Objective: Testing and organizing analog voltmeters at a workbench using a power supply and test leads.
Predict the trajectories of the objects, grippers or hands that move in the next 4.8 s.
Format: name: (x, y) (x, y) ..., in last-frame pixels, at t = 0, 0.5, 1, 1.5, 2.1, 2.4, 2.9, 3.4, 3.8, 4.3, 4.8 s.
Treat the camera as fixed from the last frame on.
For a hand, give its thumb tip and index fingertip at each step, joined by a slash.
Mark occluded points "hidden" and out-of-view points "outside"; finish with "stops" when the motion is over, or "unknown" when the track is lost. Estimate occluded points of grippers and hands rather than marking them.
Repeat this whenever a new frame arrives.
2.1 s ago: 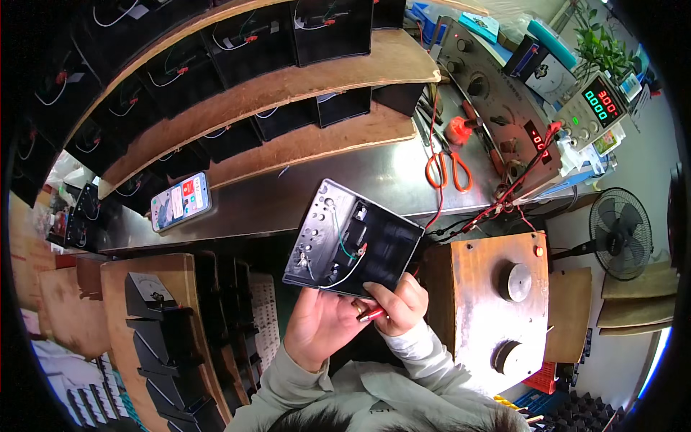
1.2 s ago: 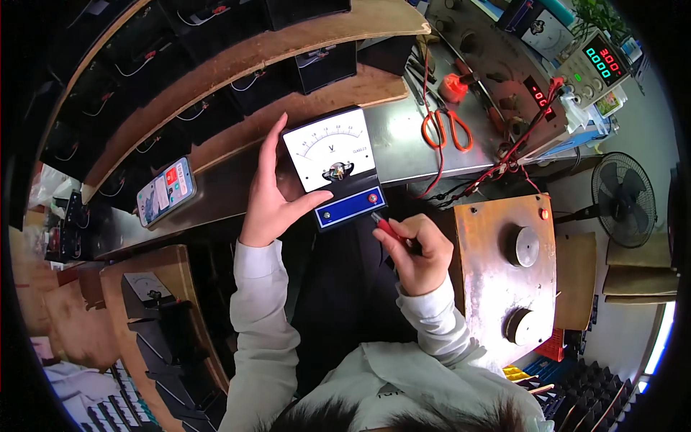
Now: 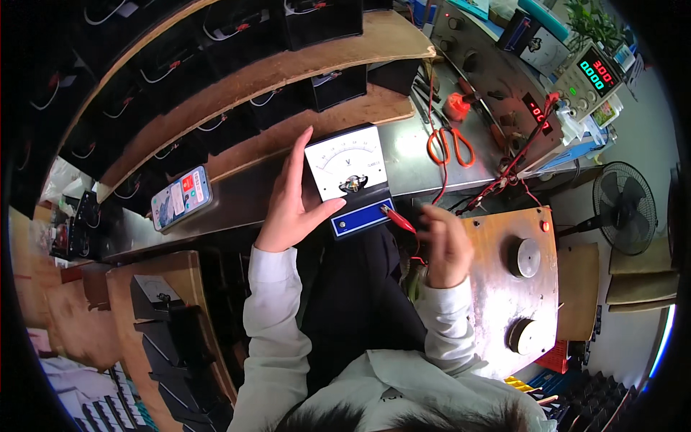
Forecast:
analog voltmeter with black case: (351, 179) (349, 179) (350, 178) (348, 181) (539, 324) (539, 322) (539, 321) (540, 317) (536, 231) (542, 241) (359, 186)
black alligator clip test lead: hidden (385, 252) (354, 234) hidden hidden hidden hidden hidden hidden hidden (386, 245)
left hand: (342, 204)/(308, 134) (341, 201)/(305, 133) (343, 201)/(305, 135) (345, 211)/(306, 138) (412, 299)/(431, 267) (403, 295)/(416, 269) (411, 312)/(409, 310) (394, 321)/(400, 310) (369, 312)/(371, 299) (361, 297)/(362, 280) (359, 212)/(297, 153)
right hand: (434, 218)/(429, 203) (380, 263)/(393, 250) (350, 246)/(365, 238) (332, 236)/(397, 167) (519, 322)/(551, 341) (517, 319)/(547, 341) (517, 318)/(547, 342) (519, 317)/(553, 335) (514, 231)/(551, 249) (518, 238)/(563, 252) (377, 229)/(415, 157)

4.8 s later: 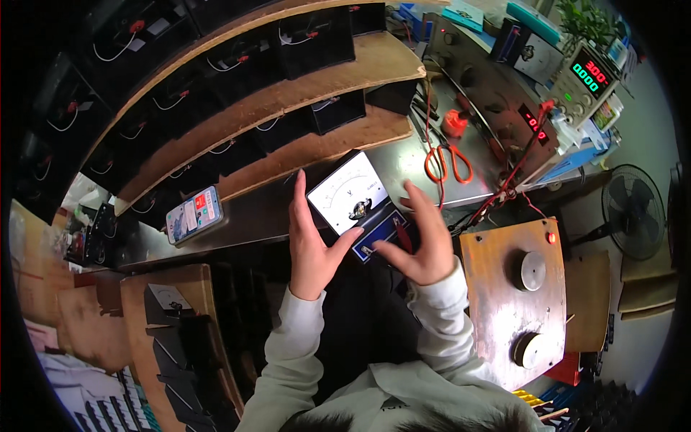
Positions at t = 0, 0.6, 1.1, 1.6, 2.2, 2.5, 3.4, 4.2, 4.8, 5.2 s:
analog voltmeter with black case: (357, 205) (356, 208) (362, 211) (482, 259) (538, 293) (538, 293) (352, 205) (353, 204) (274, 290) (112, 313)
red alligator clip test lead: (403, 233) (400, 251) (405, 257) hidden hidden hidden (389, 251) (396, 246) (379, 313) (388, 277)
black alligator clip test lead: (377, 257) (377, 257) (377, 257) (377, 257) (377, 257) (377, 257) (377, 257) (377, 257) (322, 351) (335, 310)
left hand: (359, 230)/(299, 175) (357, 231)/(313, 156) (361, 232)/(314, 166) (487, 301)/(496, 239) (517, 297)/(554, 272) (515, 312)/(538, 272) (347, 228)/(313, 160) (348, 229)/(312, 163) (272, 326)/(211, 320) (117, 359)/(98, 332)
right hand: (375, 246)/(409, 177) (396, 258)/(406, 248) (425, 230)/(407, 235) (455, 317)/(463, 304) (480, 333)/(488, 319) (521, 320)/(515, 299) (392, 264)/(398, 254) (390, 253)/(403, 250) (355, 328)/(358, 321) (361, 285)/(366, 277)

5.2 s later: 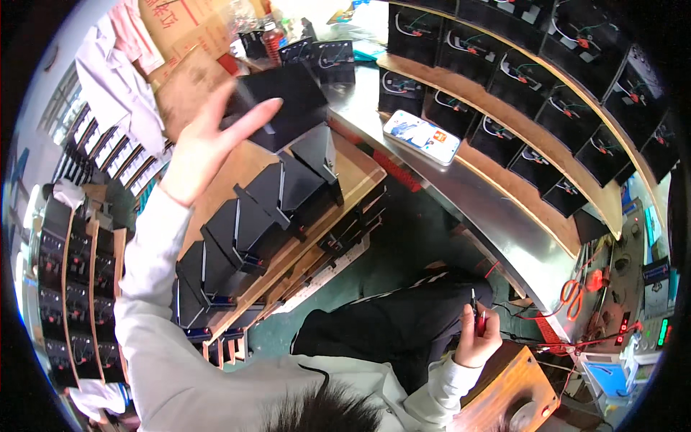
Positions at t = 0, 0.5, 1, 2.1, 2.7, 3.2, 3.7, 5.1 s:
analog voltmeter with black case: (279, 105) hidden hidden hidden (384, 159) stops
analog voltmeter with black case: hidden hidden hidden (548, 252) (556, 217) (559, 220) (536, 266) (526, 270)
red alligator clip test lead: (482, 321) (460, 346) hidden hidden hidden (479, 356) (510, 345) (525, 343)
black alligator clip test lead: (474, 306) (457, 332) (487, 337) (485, 340) (473, 353) (488, 348) (522, 329) (524, 304)
left hand: (240, 134)/(269, 99) (334, 124)/(339, 125) (383, 127)/(412, 106) (287, 92)/(176, 60) (534, 209)/(503, 149) (557, 249)/(576, 228) (525, 281)/(556, 215) (519, 271)/(552, 226)
right hand: (467, 307)/(473, 306) (451, 333)/(459, 337) (481, 329)/(486, 331) (473, 335)/(479, 341) (461, 349)/(467, 354) (475, 347)/(485, 350) (502, 329)/(510, 333) (520, 346)/(530, 343)

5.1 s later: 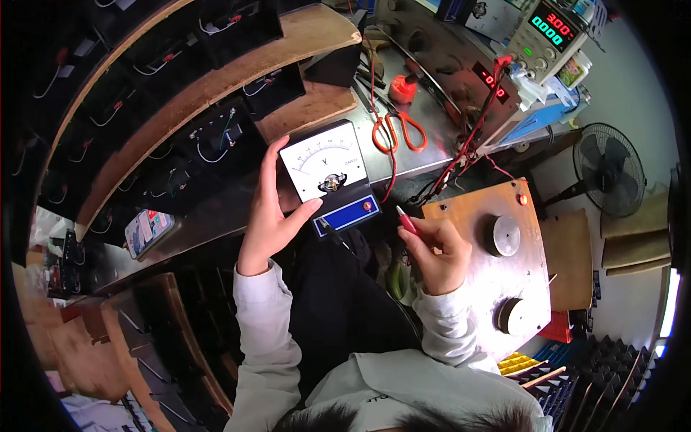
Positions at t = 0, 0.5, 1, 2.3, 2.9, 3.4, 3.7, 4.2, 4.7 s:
analog voltmeter with black case: (329, 176) (328, 177) (324, 186) (524, 289) (312, 189) (310, 190) (328, 180) (179, 362) (171, 393)
red alligator clip test lead: (407, 224) (377, 220) hidden hidden (362, 226) (363, 229) (417, 233) (292, 348) (262, 388)
black alligator clip test lead: (333, 234) (333, 234) (333, 234) (333, 234) (333, 234) (333, 234) (333, 234) (227, 389) (215, 423)
left hand: (314, 198)/(281, 134) (317, 201)/(283, 135) (330, 223)/(302, 164) (355, 288)/(359, 273) (311, 214)/(251, 149) (311, 212)/(251, 143) (320, 206)/(264, 158) (195, 388)/(148, 407) (196, 414)/outside
right hand: (407, 231)/(411, 219) (374, 229)/(385, 223) (320, 240)/(382, 174) (494, 290)/(544, 298) (350, 232)/(371, 196) (356, 239)/(366, 230) (400, 235)/(403, 231) (280, 367)/(270, 356) (256, 402)/(242, 395)

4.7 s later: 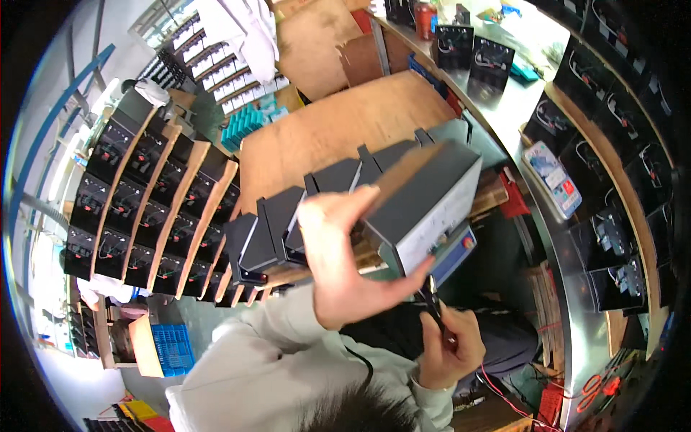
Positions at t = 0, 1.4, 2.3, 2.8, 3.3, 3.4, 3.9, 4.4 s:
analog voltmeter with black case: (426, 214) (242, 183) hidden hidden hidden hidden hidden hidden
analog voltmeter with black case: (618, 283) (618, 283) (615, 292) (584, 323) (577, 327) stops
red alligator clip test lead: (450, 337) (542, 374) outside (522, 403) hidden hidden hidden (548, 379)
black alligator clip test lead: (433, 302) (544, 360) (505, 415) (540, 387) (555, 350) stops
left hand: (414, 256)/(374, 191) (234, 192)/(230, 156) (603, 304)/(614, 303) (567, 332)/(601, 279) (562, 320)/(610, 285) (563, 324)/(608, 283) (563, 327)/(609, 281) (564, 330)/(609, 282)
right hand: (416, 318)/(436, 311) (540, 361)/(545, 358) (495, 411)/(493, 417) (524, 380)/(528, 389) (537, 346)/(541, 357) (536, 345)/(542, 357) (526, 398)/(551, 389) (543, 377)/(548, 385)

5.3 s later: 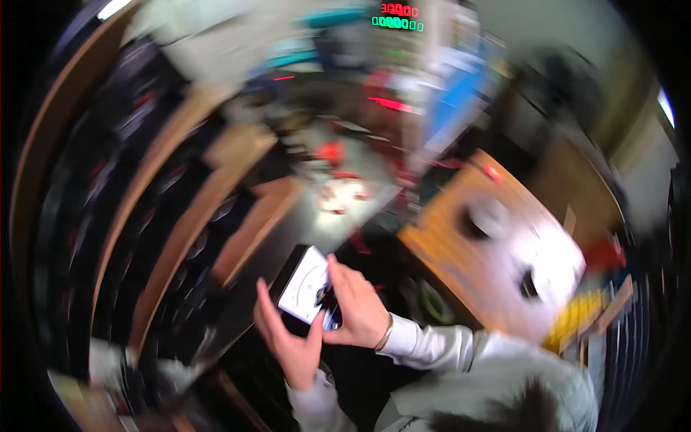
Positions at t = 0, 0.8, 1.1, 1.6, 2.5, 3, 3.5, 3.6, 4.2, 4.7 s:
analog voltmeter with black case: (309, 287) (546, 260) (547, 260) (547, 253) (502, 189) (293, 272) (290, 266) (291, 266) (300, 267) (295, 279)
red alligator clip test lead: hidden hidden hidden hidden hidden hidden (342, 287) (341, 286) (354, 285) (347, 306)
left hand: (324, 314)/(264, 281) (407, 330)/(396, 287) unknown
right hand: (324, 328)/(337, 256) (524, 275)/(569, 270) (525, 272)/(572, 269) (525, 270)/(573, 255) (482, 202)/(523, 187) (321, 306)/(311, 242) (343, 299)/(349, 278) (341, 298)/(347, 280) (350, 292)/(357, 281) (342, 292)/(345, 297)

